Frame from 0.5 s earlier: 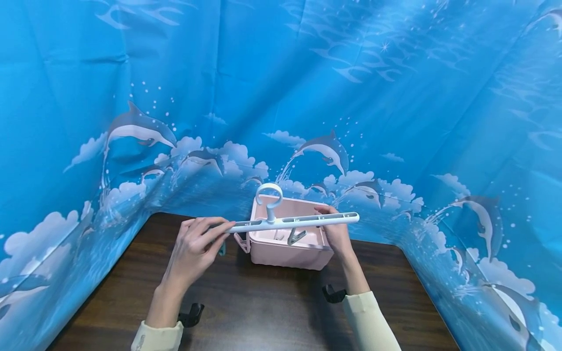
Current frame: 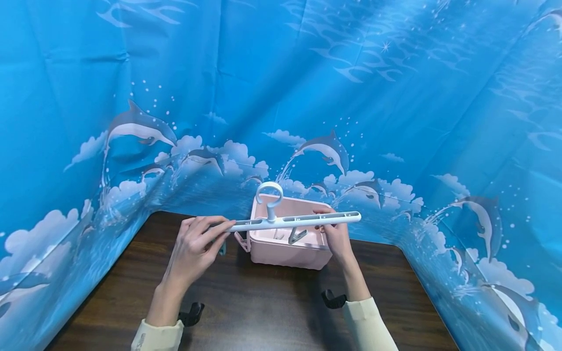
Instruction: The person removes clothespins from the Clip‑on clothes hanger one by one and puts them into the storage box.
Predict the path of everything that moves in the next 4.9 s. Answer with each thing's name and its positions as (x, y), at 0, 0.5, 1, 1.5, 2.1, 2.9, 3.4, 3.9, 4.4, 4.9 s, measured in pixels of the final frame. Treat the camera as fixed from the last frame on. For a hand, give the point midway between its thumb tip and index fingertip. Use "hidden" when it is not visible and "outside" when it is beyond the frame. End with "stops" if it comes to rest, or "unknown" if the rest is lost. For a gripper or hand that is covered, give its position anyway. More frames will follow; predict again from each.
right hand: (309, 213) (305, 216) (299, 225) (287, 229) (282, 234) (285, 232) (285, 231) (288, 230) (292, 227) (297, 226)

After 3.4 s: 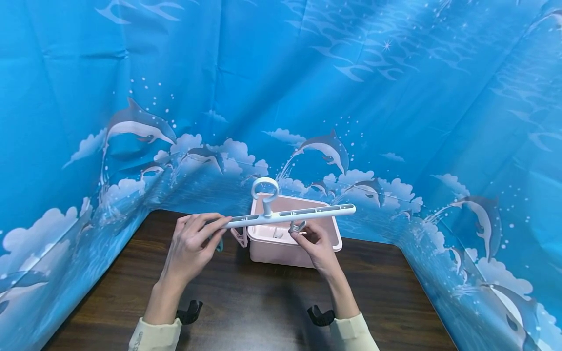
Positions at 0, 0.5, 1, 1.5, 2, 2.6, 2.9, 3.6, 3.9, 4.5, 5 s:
gray-green clothespin: (297, 227) (299, 225) (301, 226) (304, 232) (306, 231) (309, 230) (309, 231) (308, 232) (310, 233) (310, 233) (317, 229)
right hand: (285, 231) (288, 229) (292, 226) (297, 225) (300, 226) (305, 230) (305, 231) (308, 233) (308, 231) (304, 228) (313, 224)

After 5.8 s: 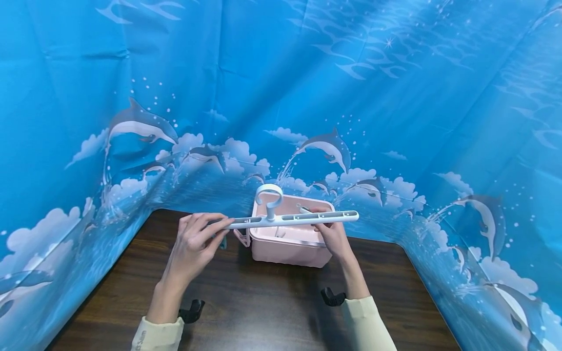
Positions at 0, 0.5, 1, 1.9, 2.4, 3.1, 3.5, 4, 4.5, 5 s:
white clip-on clothes hanger: (270, 220) (271, 220) (272, 221) (273, 222) (275, 224) (282, 236) (282, 240) (283, 242) (300, 231) (322, 222)
teal clothespin: (224, 244) (224, 243) (225, 244) (225, 245) (226, 245) (231, 249) (231, 251) (236, 250) (258, 228) (275, 212)
left hand: (224, 228) (224, 228) (225, 228) (226, 228) (229, 229) (235, 234) (237, 236) (240, 236) (251, 220) (251, 205)
right hand: (304, 214) (302, 211) (302, 213) (322, 211) (352, 206) (320, 242) (315, 252) (317, 257) (332, 252) (350, 246)

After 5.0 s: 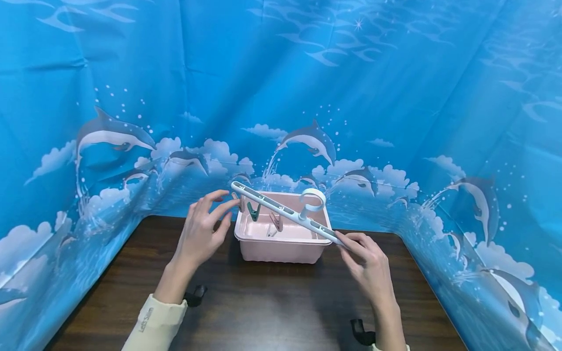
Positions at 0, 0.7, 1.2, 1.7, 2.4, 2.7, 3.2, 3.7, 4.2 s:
white clip-on clothes hanger: (302, 219) (316, 214) (322, 211) (326, 209) (330, 209) (329, 210) (329, 213) stops
beige clothespin: (241, 203) (249, 189) (255, 184) (258, 181) (261, 181) (260, 181) (258, 187) (257, 188) (256, 191)
teal clothespin: (254, 212) (265, 200) (271, 195) (274, 193) (276, 193) (277, 195) (275, 199) (278, 204) (280, 205)
left hand: (226, 207) (233, 193) (247, 187) (254, 185) (260, 184) (259, 183) (259, 188) (259, 189) (255, 192)
right hand: (332, 242) (342, 238) (350, 237) (353, 237) (357, 236) (358, 237) (358, 237) stops

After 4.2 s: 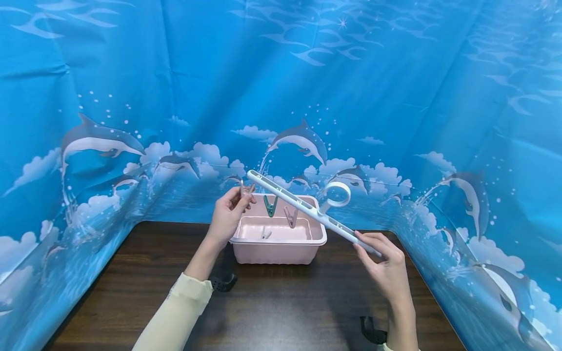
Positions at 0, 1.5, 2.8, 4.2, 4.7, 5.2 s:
beige clothespin: (246, 193) (246, 197) (246, 198) (264, 227) hidden hidden
teal clothespin: (270, 207) (273, 212) (277, 207) stops
left hand: (245, 194) (243, 197) (243, 198) (259, 217) (262, 207) (266, 199)

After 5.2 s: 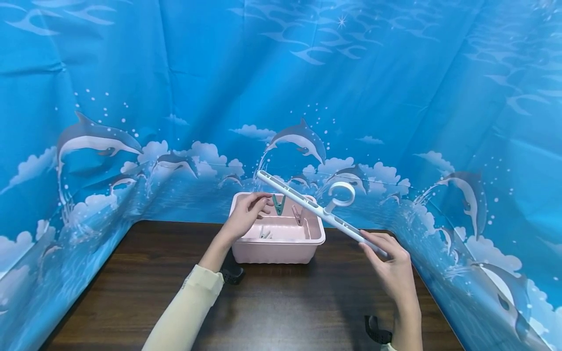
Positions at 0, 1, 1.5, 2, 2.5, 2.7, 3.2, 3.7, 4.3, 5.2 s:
teal clothespin: (278, 205) (278, 205) (275, 204) (274, 204) (275, 205) (274, 205) (273, 205) (272, 204) (268, 202) (265, 202)
left hand: (264, 198) (269, 208) (273, 210) (275, 211) (276, 211) (274, 212) (272, 211) (271, 208) (267, 203) (262, 201)

